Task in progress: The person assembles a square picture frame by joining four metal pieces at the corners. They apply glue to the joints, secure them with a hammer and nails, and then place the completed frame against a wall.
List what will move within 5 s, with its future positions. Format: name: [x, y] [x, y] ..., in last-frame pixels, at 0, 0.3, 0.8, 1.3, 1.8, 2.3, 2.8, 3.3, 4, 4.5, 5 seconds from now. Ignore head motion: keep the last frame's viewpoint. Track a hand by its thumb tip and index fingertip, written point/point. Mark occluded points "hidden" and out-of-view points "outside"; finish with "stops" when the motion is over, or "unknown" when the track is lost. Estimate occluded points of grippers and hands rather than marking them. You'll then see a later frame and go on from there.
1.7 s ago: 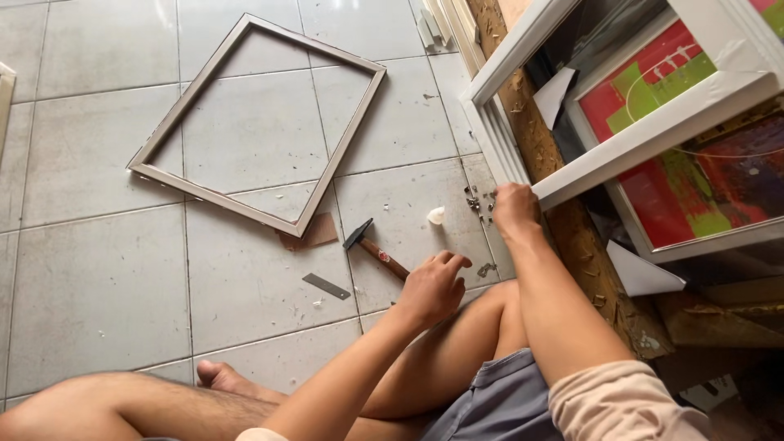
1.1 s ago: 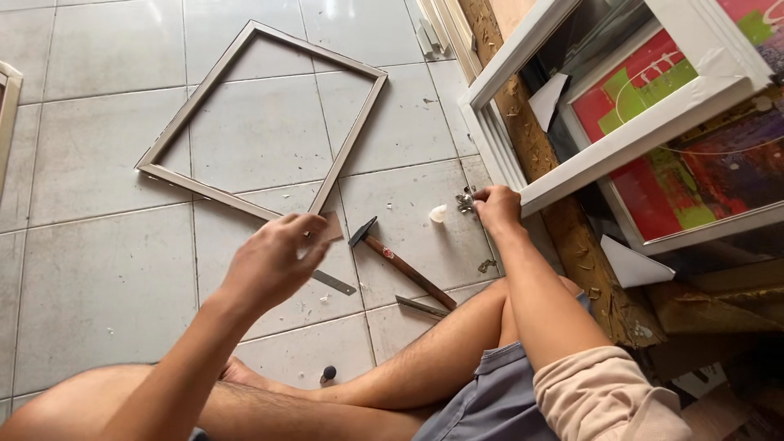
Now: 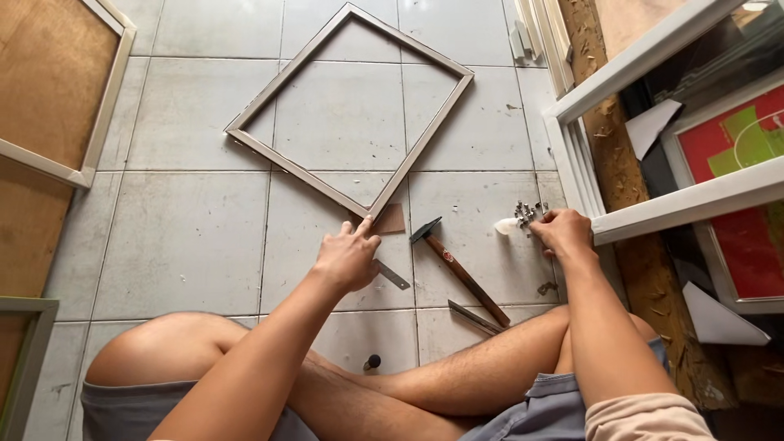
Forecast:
hammer with wooden handle: [459, 269] [459, 269] [459, 269] [459, 269] [459, 269] [453, 244] [447, 216] [404, 227] [401, 226] stops
small metal V-nail: hidden [533, 220] [538, 173] [376, 188] [373, 208] [373, 209] [375, 210] [374, 210] [374, 211] [374, 212] hidden
left hand: [377, 270]/[375, 244] [378, 265]/[376, 239] [379, 246]/[365, 204] [379, 258]/[374, 214] [379, 253]/[376, 216] stops
right hand: [535, 226]/[534, 223] [537, 224]/[535, 220] [539, 174]/[544, 170] [385, 193]/[377, 188] [378, 207]/[370, 182] [392, 202]/[389, 178] [433, 215]/[438, 203] [406, 238]/[399, 208] [403, 236]/[396, 205] [402, 239]/[397, 207] [402, 240]/[393, 213]

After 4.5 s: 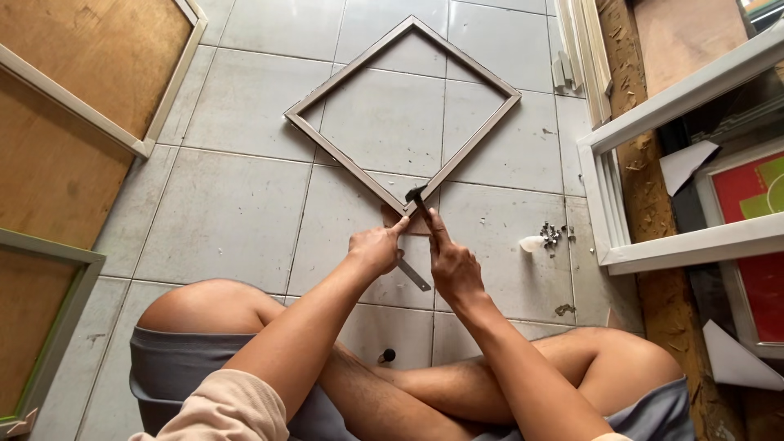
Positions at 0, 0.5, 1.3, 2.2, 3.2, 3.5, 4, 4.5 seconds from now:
hammer with wooden handle: [434, 230] [428, 230] [452, 272] [452, 272] [452, 272] [452, 272] [452, 272] [448, 224]
small metal V-nail: hidden hidden hidden [432, 188] [407, 206] stops
left hand: [400, 252]/[405, 219] [402, 252]/[404, 219] [447, 273]/[468, 238] [406, 261]/[405, 223] [412, 265]/[413, 234] [411, 267]/[413, 235] [418, 267]/[406, 237] [421, 273]/[404, 244]
right hand: [433, 240]/[431, 209] [433, 240]/[426, 215] [570, 249]/[570, 250] [432, 185]/[438, 170] [410, 206]/[408, 174] [410, 207]/[409, 172] [432, 231]/[459, 233] [444, 234]/[452, 196]

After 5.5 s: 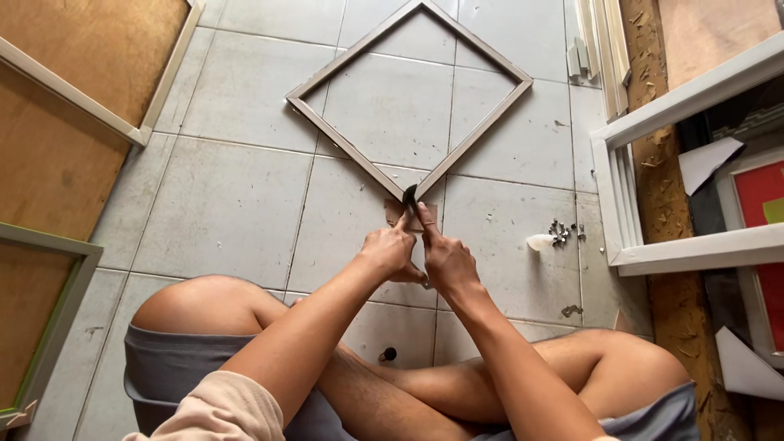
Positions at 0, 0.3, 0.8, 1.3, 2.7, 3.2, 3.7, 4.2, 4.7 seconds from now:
grey rectangular picture frame: [412, 96] [412, 96] [412, 96] [412, 96] [412, 147] [346, 60] [441, 160] [407, 108] [406, 104]
hammer with wooden handle: [426, 229] [431, 224] [427, 227] [477, 261] [471, 268] stops
left hand: [423, 283]/[408, 251] [426, 281]/[407, 252] [426, 281]/[408, 251] [415, 256]/[405, 236] [334, 183]/[326, 180] [277, 131]/[264, 125] [298, 138]/[303, 131] [362, 148]/[358, 138] [396, 206]/[387, 192]
right hand: [426, 238]/[418, 206] [427, 231]/[424, 196] [430, 233]/[422, 201] [475, 241]/[475, 248] [422, 258]/[418, 245] [412, 158]/[429, 135] [712, 142]/[641, 160] [493, 184]/[495, 181] [423, 195]/[428, 198]

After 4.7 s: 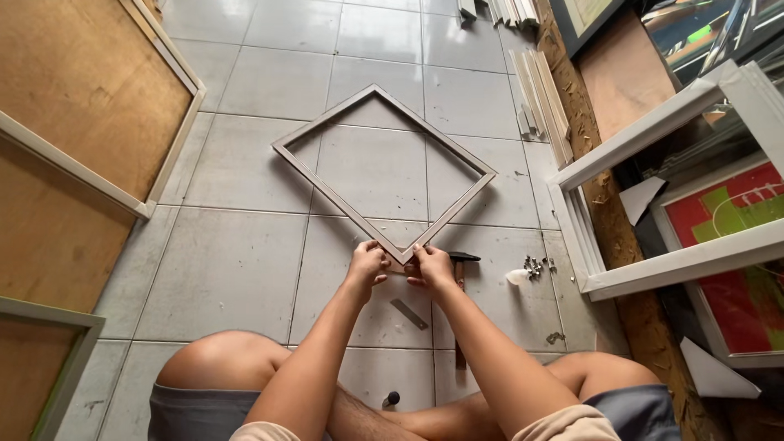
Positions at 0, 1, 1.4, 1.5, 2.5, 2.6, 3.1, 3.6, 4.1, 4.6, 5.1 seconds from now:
hammer with wooden handle: [461, 306] [461, 306] [461, 306] [461, 306] [461, 306] [461, 306] [461, 306] [461, 306] [461, 306] [469, 292] [429, 265]
small metal V-nail: hidden hidden hidden [533, 270] [411, 231] [408, 232] [401, 245] [400, 248] stops
left hand: [386, 258]/[377, 245] [456, 299]/[470, 271] [443, 293]/[455, 265] [440, 275]/[450, 251] [406, 304]/[409, 277] [406, 302]/[409, 276] [405, 302]/[406, 279] [405, 305]/[406, 278] [404, 304]/[406, 277] [402, 304]/[405, 280] [415, 308]/[396, 293]
right hand: [410, 246]/[414, 248] [553, 272]/[551, 269] [531, 277]/[531, 273] [533, 276]/[533, 273] [413, 233]/[409, 225] [409, 236]/[408, 223] [403, 248]/[399, 237] [405, 250]/[402, 220] [408, 249]/[413, 218] [456, 282]/[467, 277] [428, 282]/[422, 251]

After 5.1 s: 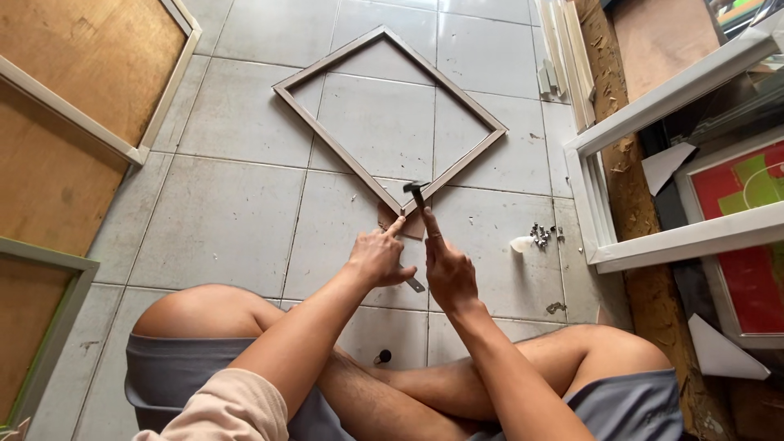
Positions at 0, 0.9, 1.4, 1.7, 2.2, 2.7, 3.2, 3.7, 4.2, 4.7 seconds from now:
hammer with wooden handle: [430, 227] [421, 233] [423, 233] [443, 245] [447, 264] stops
small metal V-nail: hidden hidden hidden hidden hidden [536, 231] [436, 178] [411, 195] stops
left hand: [414, 271]/[395, 254] [418, 272]/[395, 258] [414, 277]/[395, 261] [415, 273]/[397, 260] [478, 276]/[486, 224] [432, 258]/[431, 218] [410, 268]/[407, 245] [412, 262]/[408, 242] [407, 198]/[407, 188] [410, 198]/[407, 190]
right hand: [428, 244]/[424, 211] [423, 250]/[416, 216] [424, 247]/[416, 214] [439, 250]/[446, 223] [563, 226]/[561, 226] [536, 235]/[538, 233] [438, 178]/[439, 177] [411, 192]/[414, 192] [409, 189]/[410, 189] [408, 193]/[408, 184]

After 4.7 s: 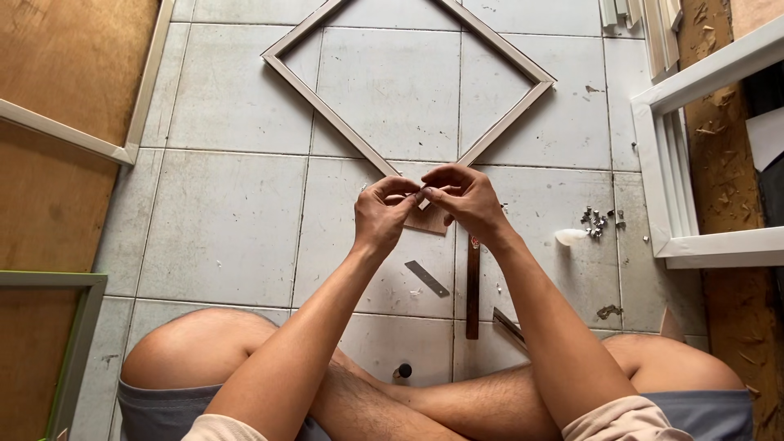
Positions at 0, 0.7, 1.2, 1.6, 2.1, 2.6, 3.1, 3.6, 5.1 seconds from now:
hammer with wooden handle: [473, 268] [473, 268] [473, 268] [473, 268] [473, 268] [492, 238] [446, 247] [448, 239] [444, 241]
left hand: [427, 196]/[421, 186] [411, 237]/[419, 219] [411, 250]/[421, 208] [413, 249]/[421, 210] [415, 251]/[420, 211] [412, 248]/[418, 213] [413, 252]/[418, 210] [414, 256]/[418, 212] [420, 257]/[421, 210]
right hand: [423, 191]/[423, 177] [437, 201]/[428, 184] [431, 201]/[424, 170] [429, 200]/[424, 172] [455, 203]/[472, 208] [484, 255]/[505, 210] [450, 263]/[436, 228] [449, 256]/[442, 216] [450, 255]/[435, 217]

